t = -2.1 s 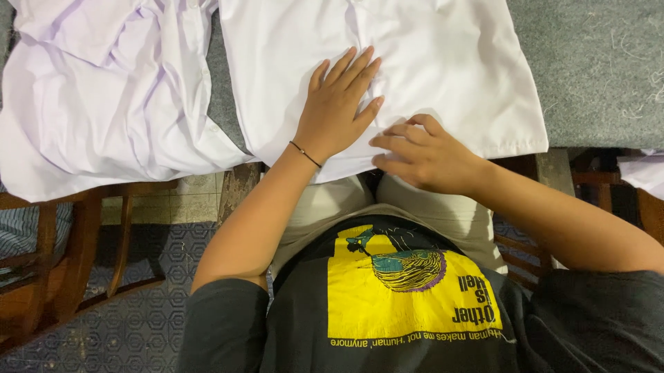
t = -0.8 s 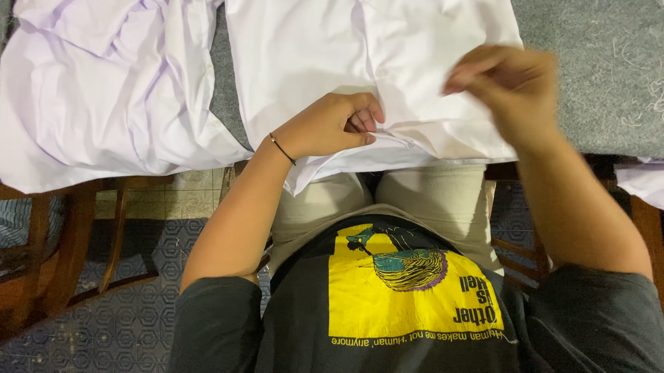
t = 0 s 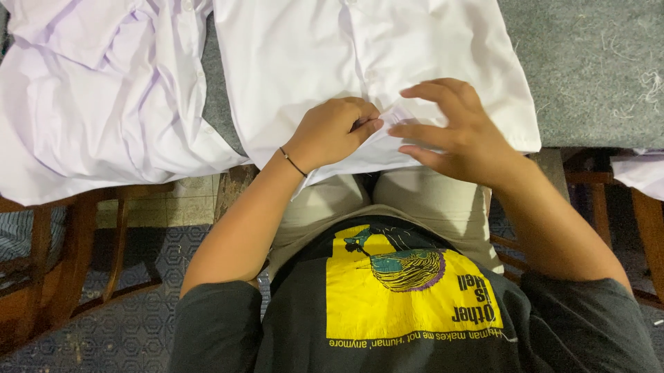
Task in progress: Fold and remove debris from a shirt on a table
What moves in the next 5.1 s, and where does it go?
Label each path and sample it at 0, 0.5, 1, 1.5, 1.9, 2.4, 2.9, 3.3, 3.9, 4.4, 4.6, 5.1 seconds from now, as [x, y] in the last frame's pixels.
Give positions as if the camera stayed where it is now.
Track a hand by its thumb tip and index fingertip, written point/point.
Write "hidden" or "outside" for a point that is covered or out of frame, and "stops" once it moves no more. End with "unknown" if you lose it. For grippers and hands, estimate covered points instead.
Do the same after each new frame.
white short-sleeved uniform shirt: [363, 57] [363, 58] [364, 59] [362, 60] [362, 60] [365, 53] [379, 39] [377, 39] [380, 38] [374, 38] stops
left hand: [378, 122]/[364, 134] [375, 124]/[374, 128] [372, 113]/[369, 126] [360, 103]/[364, 112] [353, 91]/[353, 105] [379, 138]/[378, 140] [399, 169]/[402, 168] [391, 162]/[414, 138] [385, 161]/[415, 141] [396, 158]/[399, 163] [392, 160]/[394, 165] [382, 167]/[385, 173]
right hand: [405, 142]/[398, 126] [402, 137]/[405, 137] [401, 132]/[413, 119] [408, 123]/[414, 128] [407, 138]/[410, 147] [539, 60]/[514, 77] [528, 55]/[535, 72] [591, 30]/[592, 47] [548, 56]/[549, 69] [536, 71]/[542, 83] [553, 68]/[558, 84] [527, 94]/[554, 110]

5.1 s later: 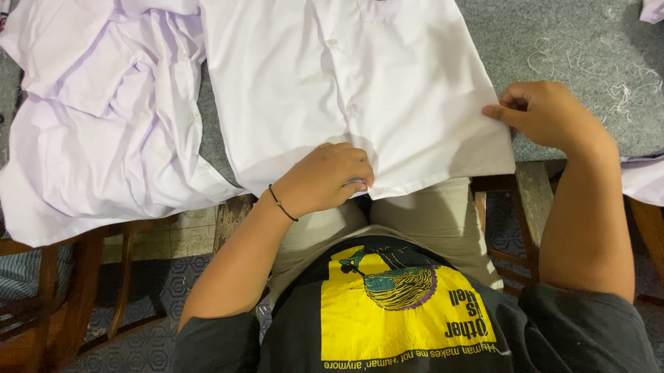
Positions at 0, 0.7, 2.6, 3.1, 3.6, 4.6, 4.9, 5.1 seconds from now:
white short-sleeved uniform shirt: [344, 70] [343, 55] [375, 131] [398, 11] outside [370, 78] stops
left hand: [361, 186]/[365, 191] [235, 119]/[206, 113] outside unknown
right hand: [488, 111]/[514, 124] [491, 118]/[519, 134] [519, 110]/[514, 116] outside unknown

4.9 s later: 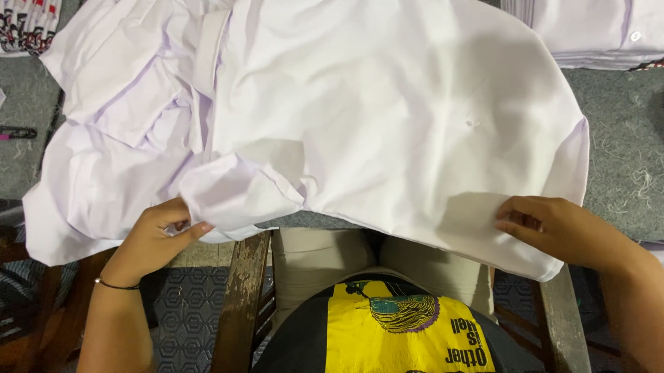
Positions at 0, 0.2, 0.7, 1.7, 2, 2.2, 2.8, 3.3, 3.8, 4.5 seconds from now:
white short-sleeved uniform shirt: [389, 114] [390, 119] [388, 134] [377, 133] [403, 116] stops
left hand: [209, 231]/[214, 215] [207, 253]/[219, 254] [195, 248]/[202, 258] [211, 269]/[211, 249] [214, 252]/[210, 242] [272, 215]/[254, 180] [295, 214]/[264, 152] [298, 214]/[269, 155] [295, 204]/[268, 152] [405, 163]/[402, 107]
right hand: [502, 228]/[502, 226] [497, 216]/[496, 213] [378, 239]/[369, 229] [299, 265]/[292, 269] [291, 200]/[284, 187] [288, 190]/[280, 184] [319, 211]/[325, 207] [311, 177]/[313, 177] [352, 241]/[360, 242] [478, 121]/[489, 94]

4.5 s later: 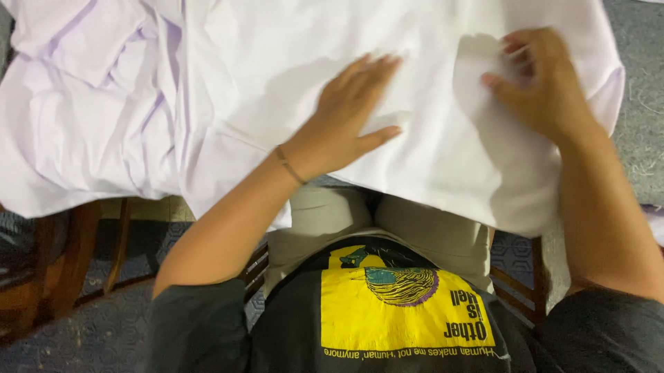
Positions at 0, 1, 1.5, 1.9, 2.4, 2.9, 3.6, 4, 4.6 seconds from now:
white short-sleeved uniform shirt: [399, 83] [399, 83] [399, 83] [399, 83] [399, 83] [399, 83] [399, 83] [401, 49] [398, 71]
left hand: [400, 130]/[398, 61] [435, 88]/[445, 35] [357, 55]/outside [362, 68]/outside [367, 73]/outside [360, 66]/outside [255, 71]/[219, 20] [190, 94]/[169, 93] [208, 191]/[195, 195]
right hand: [490, 78]/[507, 44] [655, 46]/outside [399, 39]/[392, 26] [357, 46]/[357, 45] [382, 65]/[383, 72] [400, 169]/[406, 164] [428, 190]/[397, 152] [444, 200]/[418, 161] [512, 193]/[467, 179]

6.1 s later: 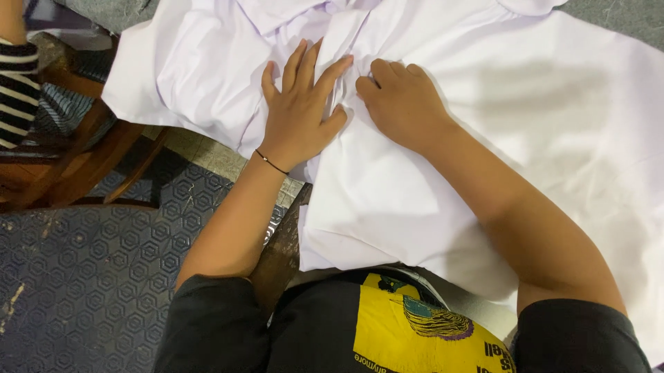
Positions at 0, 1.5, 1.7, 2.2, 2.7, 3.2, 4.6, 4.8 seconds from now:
left hand: [337, 112]/[349, 60] [339, 112]/[358, 58] [337, 113]/[358, 59] [341, 112]/[361, 56] [480, 145]/[490, 91] [484, 145]/[493, 96] [426, 130]/[438, 88] [428, 128]/[449, 86]
right hand: [377, 90]/[378, 95] [490, 6]/[497, 40] [431, 54]/[441, 49] [547, 15]/[529, 30] [509, 133]/[538, 135] [619, 95]/[622, 120] outside outside

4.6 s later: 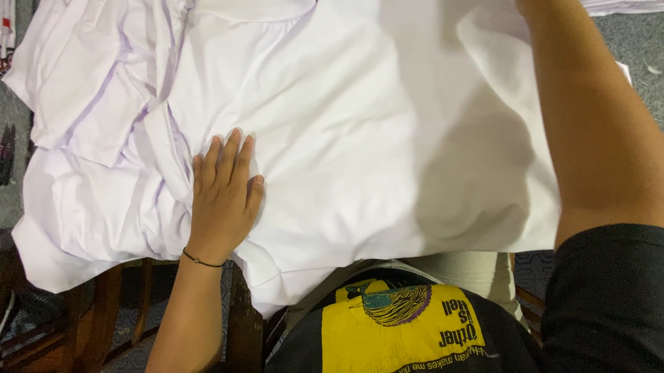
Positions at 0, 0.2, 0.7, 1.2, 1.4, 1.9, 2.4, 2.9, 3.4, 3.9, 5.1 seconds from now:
white short-sleeved uniform shirt: [384, 119] [384, 119] [384, 119] [384, 119] [384, 119] [384, 119] [384, 119] [384, 119] [384, 119] [384, 119] [364, 161]
left hand: [259, 178]/[250, 141] [258, 177]/[252, 137] [256, 174]/[250, 134] [256, 173]/[247, 135] [256, 174]/[247, 136] [253, 174]/[247, 136] [247, 174]/[242, 138] [243, 170]/[241, 135] [402, 244]/[394, 175] [387, 211]/[395, 183] [168, 280]/[124, 223]
right hand: [452, 18]/[457, 18] [457, 60]/[456, 58] [441, 88]/[441, 91] [389, 170]/[397, 163] [384, 169]/[392, 163] [426, 236]/[438, 243] [385, 222]/[362, 169] [383, 261]/[355, 224] [420, 163]/[405, 155] [435, 178]/[426, 143] [548, 164]/[592, 89]

